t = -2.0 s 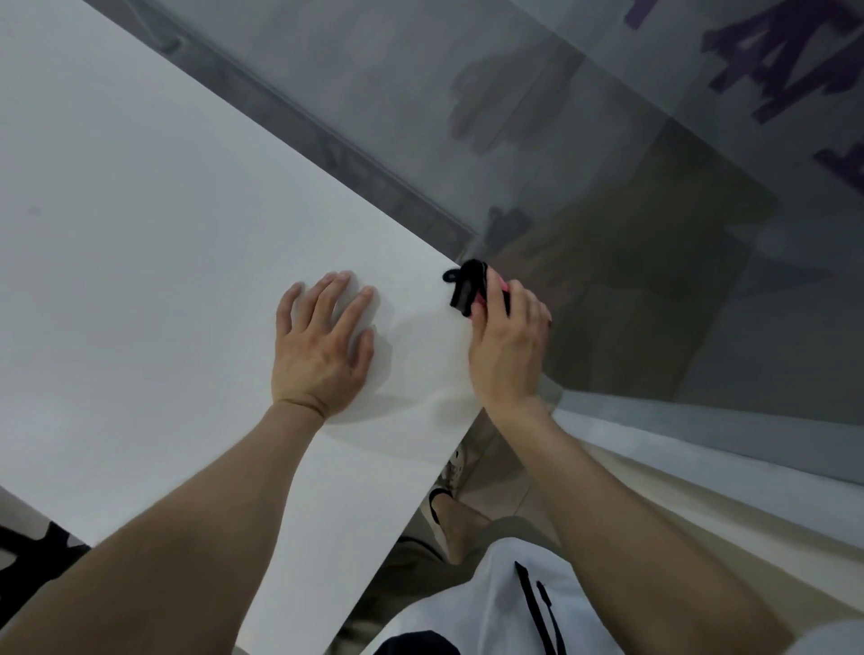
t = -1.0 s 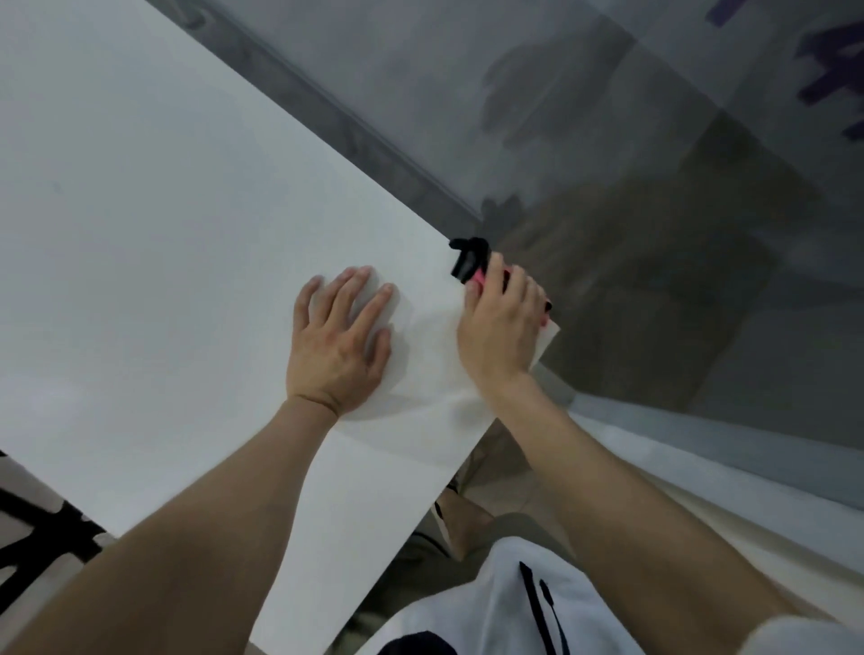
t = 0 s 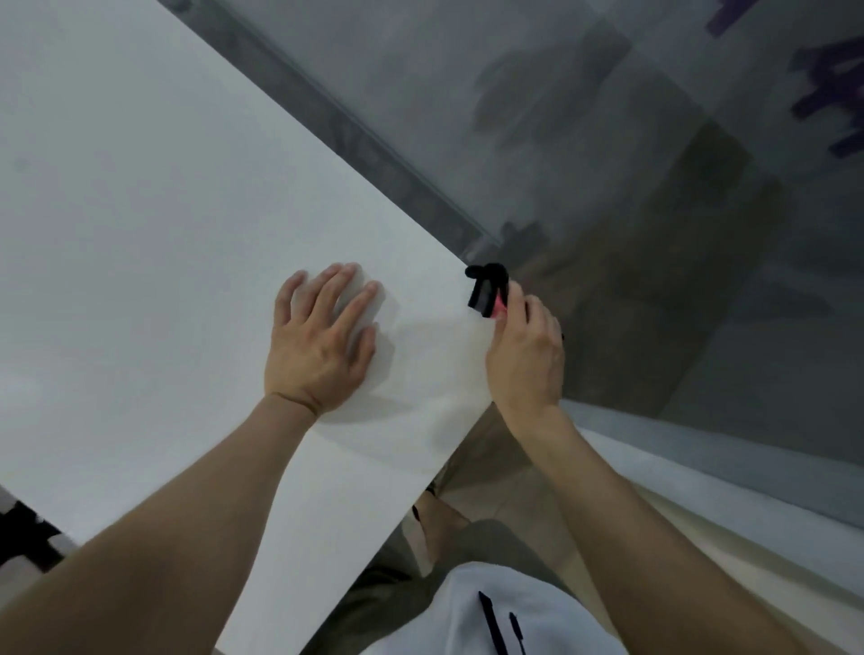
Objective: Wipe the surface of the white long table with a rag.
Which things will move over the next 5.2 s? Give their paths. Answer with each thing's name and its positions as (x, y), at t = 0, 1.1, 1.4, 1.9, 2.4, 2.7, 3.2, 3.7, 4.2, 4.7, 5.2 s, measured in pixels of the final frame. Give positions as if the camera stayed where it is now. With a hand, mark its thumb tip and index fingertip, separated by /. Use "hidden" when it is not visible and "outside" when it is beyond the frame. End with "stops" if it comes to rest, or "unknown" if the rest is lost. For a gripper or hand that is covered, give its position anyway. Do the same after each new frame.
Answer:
pink rag with black trim: (499, 301) (351, 173) (315, 143) (358, 174) (319, 148) (171, 20) (270, 108) (307, 136) (223, 66) outside outside
left hand: (367, 317)/(363, 274) (224, 228)/(219, 185) (226, 226)/(219, 186) (226, 227)/(220, 190) (229, 228)/(221, 190) (228, 228)/(217, 187) (229, 229)/(221, 188) (105, 135)/(91, 92) (114, 139)/(100, 98) (117, 138)/(99, 95) (86, 95)/(47, 44)
right hand: (514, 320)/(525, 287) (371, 184)/(374, 153) (333, 164)/(332, 114) (372, 190)/(374, 150) (336, 164)/(343, 119) (198, 44)/(197, 2) (293, 132)/(291, 75) (328, 165)/(325, 113) (248, 83)/(248, 36) outside outside

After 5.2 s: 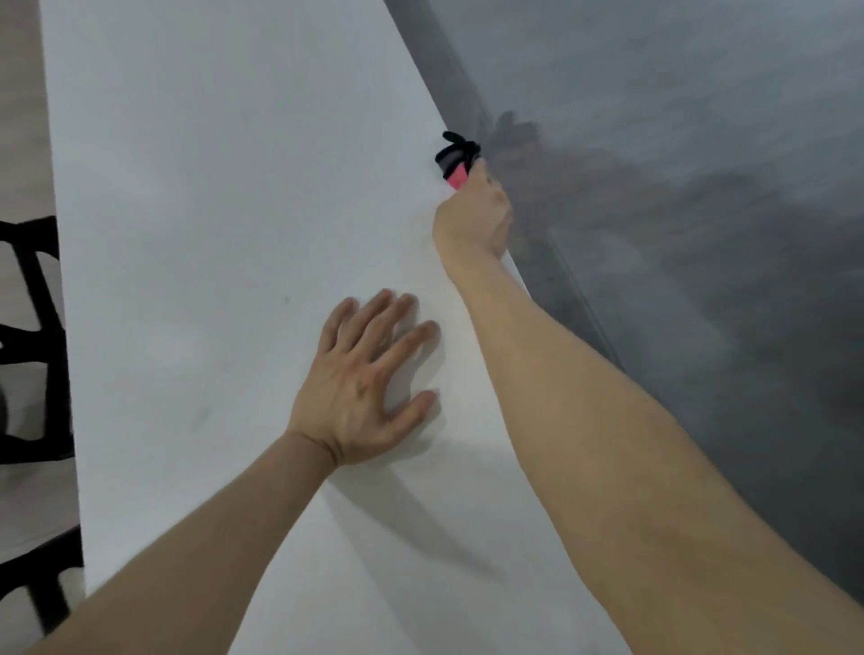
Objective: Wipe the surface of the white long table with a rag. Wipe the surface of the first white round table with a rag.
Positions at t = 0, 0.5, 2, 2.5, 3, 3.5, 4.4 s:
pink rag with black trim: (460, 170) (454, 158) (669, 591) outside outside outside outside
left hand: (428, 379)/(421, 316) (428, 378)/(421, 311) (507, 554)/(497, 506) outside outside outside outside
right hand: (472, 206)/(488, 157) (474, 190)/(475, 156) outside/(709, 581) outside outside unknown

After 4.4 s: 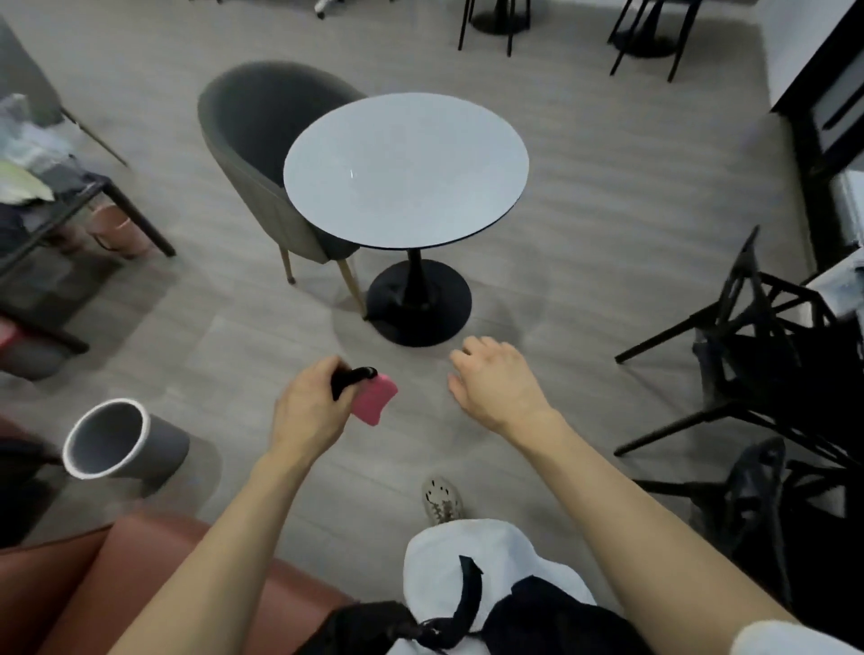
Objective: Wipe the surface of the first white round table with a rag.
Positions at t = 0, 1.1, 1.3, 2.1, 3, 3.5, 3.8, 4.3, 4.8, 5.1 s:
pink rag with black trim: (367, 393) (297, 151) (296, 134) (271, 109) (320, 195) (320, 197) (357, 218) (391, 224) (382, 207) (332, 175)
left hand: (358, 383)/(344, 384) (301, 138)/(305, 137) (302, 120)/(305, 121) (269, 107)/(265, 104) (281, 148)/(298, 148) (298, 187)/(327, 149) stops
right hand: (455, 370)/(464, 371) (328, 162)/(338, 168) (302, 134)/(311, 138) (283, 106)/(282, 109) (311, 195)/(338, 195) (309, 193)/(330, 190) (348, 210)/(374, 211) (381, 211)/(405, 219) (370, 196)/(395, 193) (314, 165)/(341, 157)

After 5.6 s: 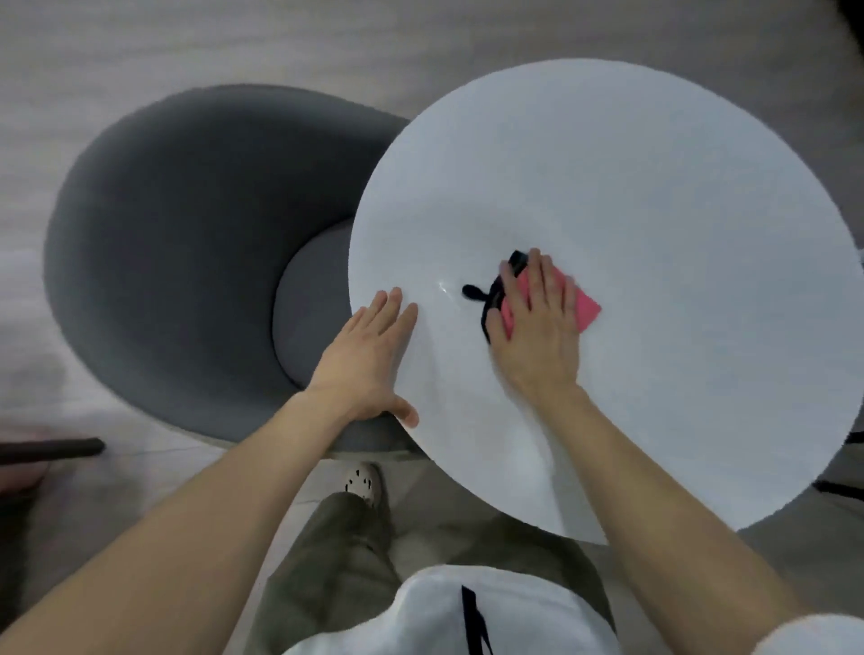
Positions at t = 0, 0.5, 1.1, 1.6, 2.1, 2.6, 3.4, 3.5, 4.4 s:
pink rag with black trim: (537, 303) (469, 241) (410, 314) (396, 253) (419, 338) (540, 144) (364, 191) (396, 164) (571, 94)
left hand: (428, 419)/(409, 290) (420, 415)/(365, 373) (419, 415)/(373, 376) (421, 418)/(380, 388) (423, 415)/(374, 391) (408, 301)/(366, 241) (398, 302)/(361, 239) (405, 297)/(357, 222) (414, 302)/(405, 166)
right hand: (492, 303)/(507, 258) (429, 271)/(420, 226) (408, 354)/(362, 331) (366, 281)/(343, 238) (401, 375)/(371, 329) (501, 149)/(524, 111) (340, 217)/(323, 191) (376, 186)/(359, 156) (522, 92)/(547, 58)

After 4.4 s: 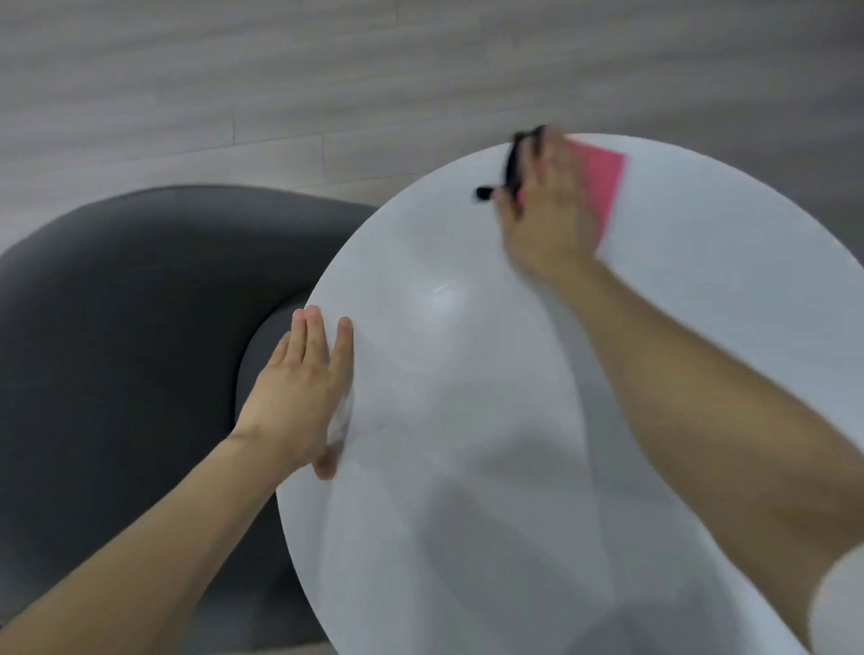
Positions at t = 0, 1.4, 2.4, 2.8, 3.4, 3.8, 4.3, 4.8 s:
pink rag with black trim: (564, 189) (480, 609) (469, 527) outside outside outside outside (742, 624)
left hand: (353, 471)/(340, 306) (373, 592)/(377, 430) (371, 584)/(385, 427) (369, 588)/(411, 474) (359, 582)/(415, 482) (368, 583)/(411, 472) outside/(501, 565) outside/(507, 567)
right hand: (498, 189)/(535, 137) (420, 604)/(445, 547) (425, 489)/(480, 460) (550, 654)/outside (487, 619)/(555, 615) outside outside (687, 633)/(698, 568)

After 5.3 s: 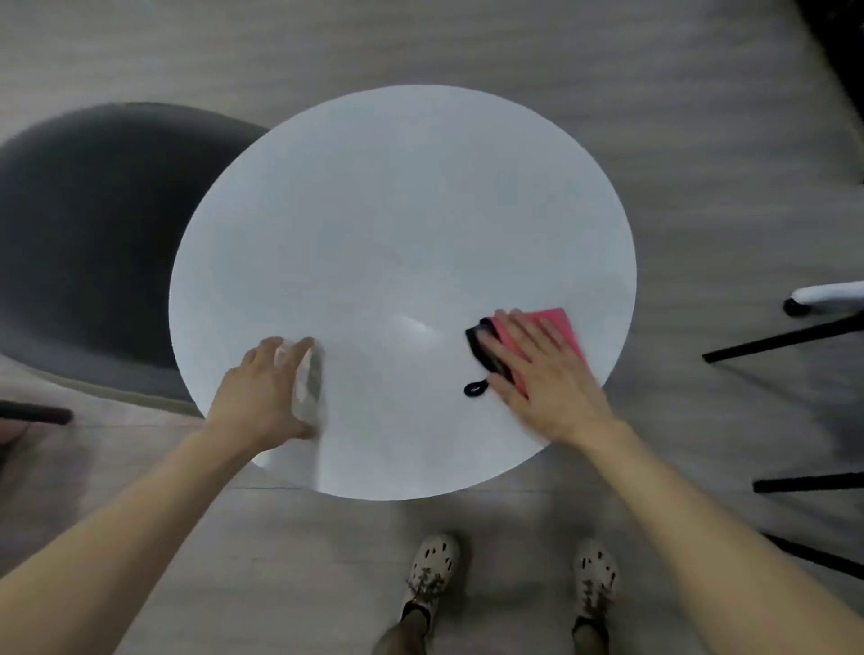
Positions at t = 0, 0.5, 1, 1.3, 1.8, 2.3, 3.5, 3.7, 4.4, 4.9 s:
pink rag with black trim: (525, 351) (576, 277) (540, 284) (466, 376) (464, 394) (438, 362) (365, 173) (392, 281) (553, 304) (566, 281)
left hand: (326, 441)/(315, 334) (443, 449)/(368, 358) (441, 440)/(360, 351) (439, 439)/(356, 353) (438, 434)/(353, 347) (411, 406)/(330, 342) (366, 358)/(285, 300) (370, 357)/(287, 301) (470, 356)/(422, 284) (477, 290)/(430, 237)
right hand: (493, 369)/(487, 322) (549, 297)/(533, 259) (516, 314)/(497, 271) (447, 422)/(416, 378) (473, 443)/(424, 424) (459, 394)/(410, 395) (350, 194)/(324, 173) (384, 311)/(350, 289) (554, 339)/(513, 318) (580, 312)/(537, 302)

